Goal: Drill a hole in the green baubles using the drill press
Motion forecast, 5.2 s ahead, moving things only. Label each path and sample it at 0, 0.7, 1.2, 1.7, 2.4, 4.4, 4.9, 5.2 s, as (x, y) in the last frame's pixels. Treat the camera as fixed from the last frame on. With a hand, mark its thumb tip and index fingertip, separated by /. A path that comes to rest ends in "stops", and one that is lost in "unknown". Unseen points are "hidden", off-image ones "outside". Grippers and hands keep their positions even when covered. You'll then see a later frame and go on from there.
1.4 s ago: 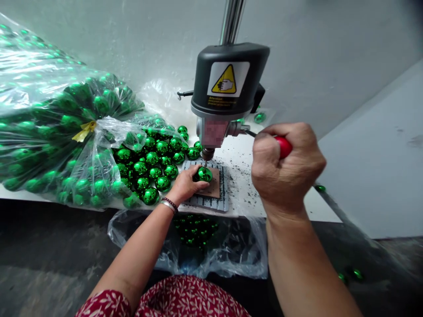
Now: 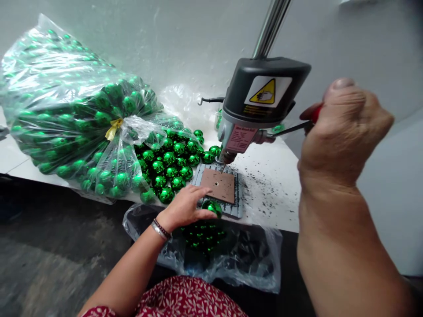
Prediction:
shiny green bauble: (178, 183) (186, 173) (192, 162) (209, 171) (216, 176) (217, 180) (223, 197) (216, 223)
left hand: (212, 211)/(211, 190) (190, 181)/(182, 165) (188, 160)/(189, 155) (213, 172)/(208, 164) (220, 183)/(217, 168) (220, 189)/(220, 172) (220, 211)/(226, 189) (212, 236)/(224, 213)
right hand: (349, 74)/(301, 112) (356, 83)/(305, 114) (350, 83)/(309, 120) (349, 87)/(315, 124) (348, 91)/(315, 125) (331, 73)/(307, 105) unknown

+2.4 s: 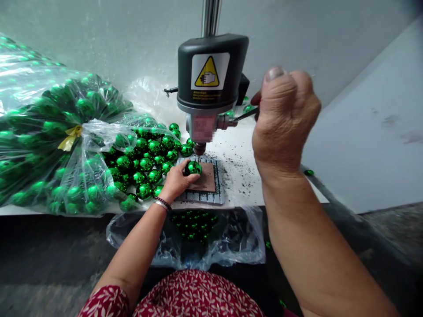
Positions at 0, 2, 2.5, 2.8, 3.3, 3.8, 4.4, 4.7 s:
drill press lever with red knob: (259, 102) (259, 87) (257, 88) (257, 90) (256, 91) (248, 74) (271, 82) (276, 79)
shiny green bauble: (194, 169) (196, 173) (201, 190) (199, 216) hidden hidden hidden hidden
shiny green bauble: hidden (156, 195) (156, 195) (156, 195) (160, 197) (160, 200) (171, 190) (184, 171)
left hand: (199, 175)/(194, 161) (199, 182)/(197, 165) (200, 203)/(204, 181) (197, 230)/(205, 204) (157, 209)/(163, 187) (166, 203)/(161, 188) (174, 188)/(168, 182) (192, 172)/(185, 165)
right hand: (279, 66)/(261, 105) (265, 49)/(253, 85) unknown

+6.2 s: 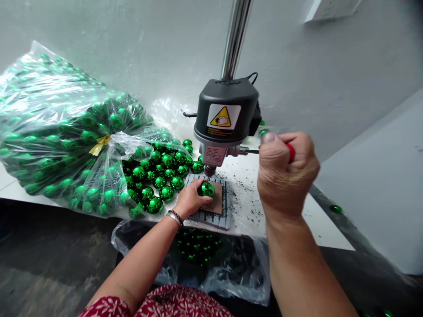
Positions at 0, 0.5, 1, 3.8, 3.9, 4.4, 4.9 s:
drill press lever with red knob: (289, 153) (281, 173) (271, 186) hidden (269, 138) (269, 138) (296, 135)
shiny green bauble: (155, 205) (155, 205) (155, 205) (163, 202) (163, 202) (181, 189) (199, 186)
left hand: (211, 200)/(207, 180) (211, 200)/(207, 181) (212, 200)/(207, 181) (167, 209)/(163, 195) (161, 202)/(165, 195) (185, 190)/(180, 182) (205, 189)/(202, 180)
right hand: (269, 137)/(265, 150) (261, 157)/(261, 165) (253, 173)/(257, 177) unknown

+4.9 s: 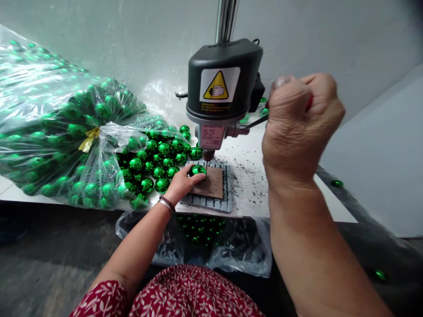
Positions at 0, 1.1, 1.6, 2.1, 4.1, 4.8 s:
drill press lever with red knob: (307, 100) (300, 127) (290, 142) (278, 161) hidden (305, 115)
shiny green bauble: (198, 173) (207, 177) (207, 176) (207, 177) hidden hidden
shiny green bauble: (161, 185) (161, 185) (161, 185) (161, 185) (165, 186) (186, 180)
left hand: (205, 175)/(201, 167) (212, 184)/(206, 168) (212, 184)/(206, 169) (212, 184)/(205, 169) (168, 194)/(163, 178) (189, 179)/(184, 172)
right hand: (286, 76)/(281, 107) (270, 108)/(271, 124) (265, 127)/(267, 137) (256, 146)/(261, 152) unknown

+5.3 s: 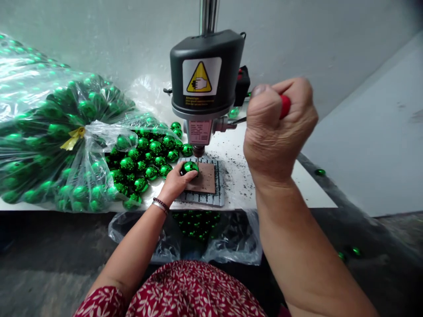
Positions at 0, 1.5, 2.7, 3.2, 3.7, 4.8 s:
drill press lever with red knob: (283, 107) (265, 147) hidden (261, 100) (285, 95) (283, 100)
shiny green bauble: (190, 169) (198, 173) (191, 236) hidden hidden hidden
shiny green bauble: (165, 171) (165, 171) (165, 171) (168, 172) (173, 171) (199, 173)
left hand: (196, 172)/(192, 164) (204, 181)/(198, 163) (189, 205)/(187, 186) (171, 173)/(167, 168) (173, 172)/(171, 163) (202, 180)/(197, 162)
right hand: (260, 85)/(259, 107) (243, 134)/(247, 142) unknown

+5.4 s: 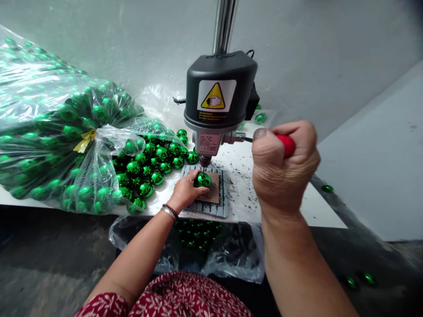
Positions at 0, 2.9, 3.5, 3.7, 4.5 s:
drill press lever with red knob: (286, 145) (285, 110) (298, 109) (297, 110) (298, 115)
shiny green bauble: (157, 179) (184, 180) (188, 176) (192, 176) (203, 180)
left hand: (208, 190)/(202, 171) (190, 185)/(185, 171) (191, 178)/(188, 167) (197, 182)/(194, 169) (205, 186)/(204, 170)
right hand: (264, 130)/(264, 141) (272, 90)/(269, 114) (272, 90)/(269, 114) (273, 91)/(271, 114) (273, 97)/(269, 116)

